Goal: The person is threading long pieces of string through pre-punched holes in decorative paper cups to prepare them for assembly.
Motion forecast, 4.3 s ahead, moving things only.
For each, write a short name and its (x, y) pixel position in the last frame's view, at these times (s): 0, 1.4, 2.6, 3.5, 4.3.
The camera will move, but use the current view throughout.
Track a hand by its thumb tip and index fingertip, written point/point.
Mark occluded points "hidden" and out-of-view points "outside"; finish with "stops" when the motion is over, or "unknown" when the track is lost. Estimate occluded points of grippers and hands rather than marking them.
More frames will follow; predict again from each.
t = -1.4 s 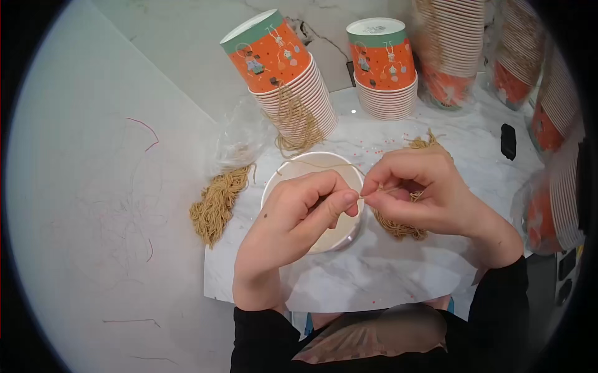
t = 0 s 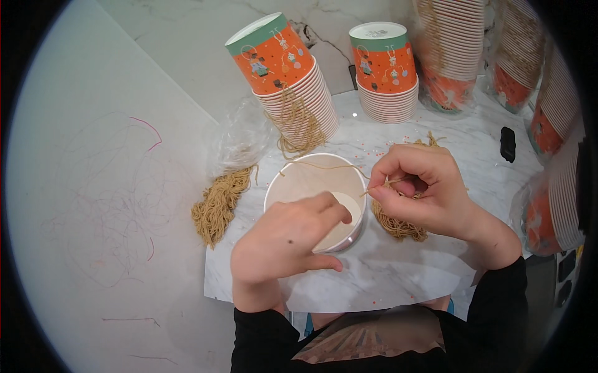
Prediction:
orange Halloween paper cup: (315, 202) (359, 184) (365, 176) (358, 188) (370, 219)
left hand: (341, 259)/(346, 221) (342, 200)/(341, 165) (347, 195)/(342, 180) (363, 213)/(340, 201) (355, 196)/(353, 158)
right hand: (380, 194)/(381, 187) (376, 213)/(373, 196) (373, 209)/(376, 199) (381, 189)/(382, 176) (381, 190)/(376, 179)

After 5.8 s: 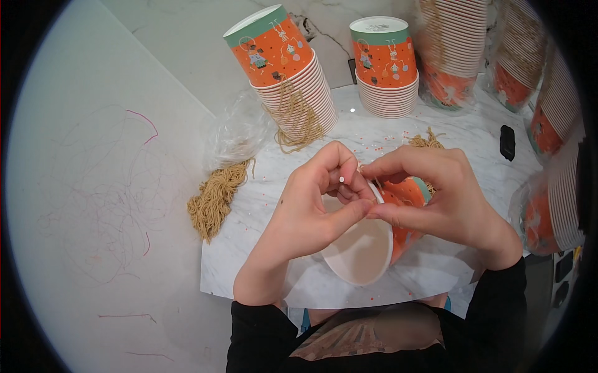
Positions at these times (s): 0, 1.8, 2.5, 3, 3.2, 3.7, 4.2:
orange Halloween paper cup: (374, 229) (378, 247) (368, 256) (368, 257) (371, 261) (366, 265) (364, 265)
tan string: hidden (364, 191) (309, 243) (316, 253) (317, 259) (312, 274) (350, 241)
left hand: (374, 204)/(345, 181) (351, 183)/(342, 183) (321, 189)/(317, 152) (337, 205)/(357, 188) (338, 208)/(352, 197) (338, 202)/(347, 196) (336, 192)/(341, 188)
right hand: (380, 203)/(376, 178) (377, 194)/(375, 186) (367, 205)/(366, 198) (365, 207)/(363, 201) (365, 213)/(363, 207) (365, 215)/(361, 206) (358, 201)/(354, 198)

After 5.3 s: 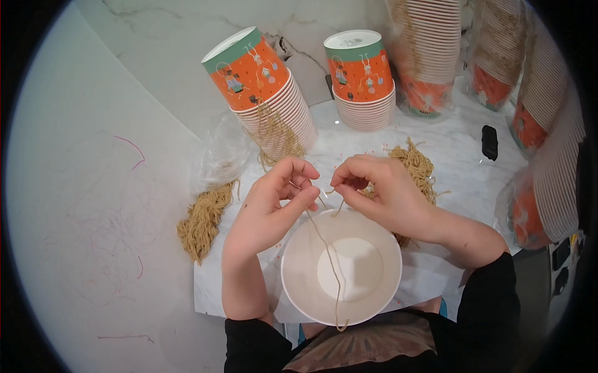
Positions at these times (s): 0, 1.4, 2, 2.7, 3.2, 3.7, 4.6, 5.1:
orange Halloween paper cup: (342, 268) (341, 270) (340, 272) (337, 280) stops
tan string: (326, 244) (299, 258) (294, 269) (293, 276) (289, 279) (293, 277) (301, 272) (303, 273)
left hand: (316, 192)/(316, 181) (317, 211)/(313, 208) (304, 215)/(299, 210) (308, 224)/(305, 208) (308, 229)/(314, 216) (305, 215)/(308, 212) (307, 206)/(310, 202) (303, 204)/(304, 199)
right hand: (344, 192)/(341, 184) (337, 211)/(329, 206) (318, 209)/(310, 201) (317, 217)/(308, 211) (323, 219)/(311, 213) (314, 229)/(313, 214) (322, 215)/(319, 209) (320, 214)/(315, 207)

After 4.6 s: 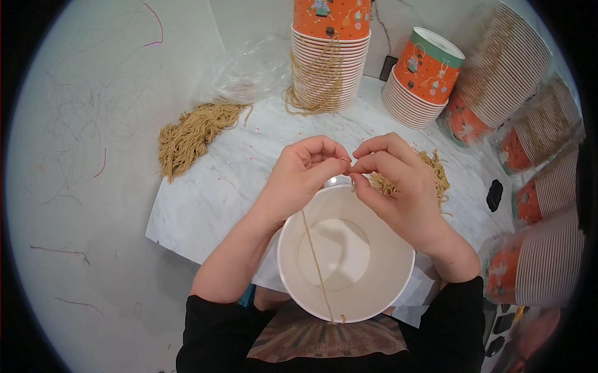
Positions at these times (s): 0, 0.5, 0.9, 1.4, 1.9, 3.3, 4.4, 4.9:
left hand: (344, 163)/(348, 160) (339, 159)/(342, 154) (346, 155)/(347, 150) (347, 156)/(347, 152) (346, 157)/(349, 149) (333, 170)/(338, 169) (342, 160)/(342, 163) (338, 160)/(336, 161)
right hand: (360, 179)/(364, 171) (358, 177)/(358, 167) (360, 168)/(362, 158) (361, 162)/(363, 156) (358, 161)/(363, 154) unknown

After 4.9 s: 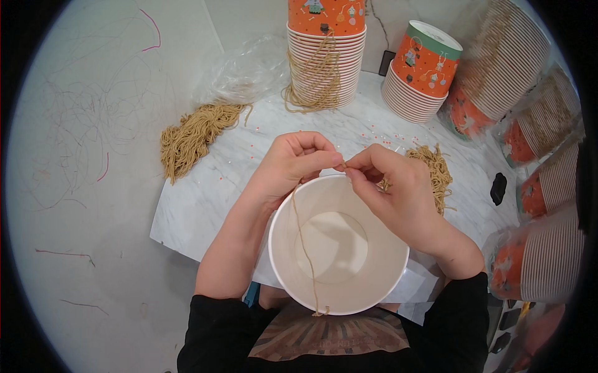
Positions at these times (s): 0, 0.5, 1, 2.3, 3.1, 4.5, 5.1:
tan string: (300, 229) (304, 230) (304, 231) (315, 231) (316, 232) (333, 235) (336, 235)
left hand: (337, 157)/(335, 158) (332, 153)/(329, 153) (333, 148)/(332, 152) (340, 140)/(343, 144) (342, 143)/(347, 147) (344, 171)/(346, 169) (345, 166)/(347, 166)

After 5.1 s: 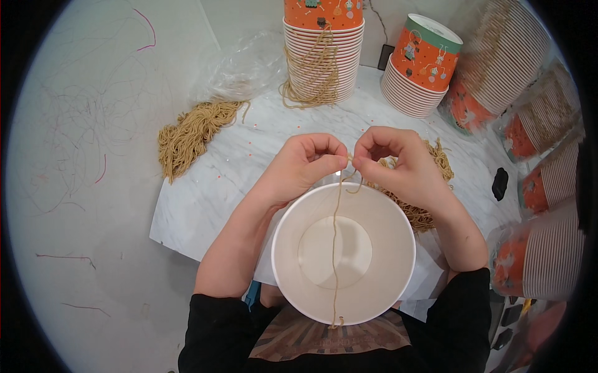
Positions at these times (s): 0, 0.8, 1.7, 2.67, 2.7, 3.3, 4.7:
orange Halloween paper cup: (342, 254) (342, 248) (333, 250) (351, 203) (350, 201) (365, 217) (410, 193)
tan string: (335, 233) (323, 216) (325, 226) (343, 194) (343, 193) (339, 170) (395, 114)
left hand: (344, 162)/(346, 162) (308, 122)/(313, 128) (320, 128)/(323, 131) (300, 117)/(304, 117) (297, 118)/(301, 117) (268, 121)/(274, 114) (375, 124)/(380, 114)
right hand: (358, 164)/(361, 163) (351, 171)/(350, 174) (336, 166)/(327, 176) (414, 208)/(403, 189) (416, 218)/(404, 198) (415, 172)/(412, 166) (456, 122)/(445, 112)

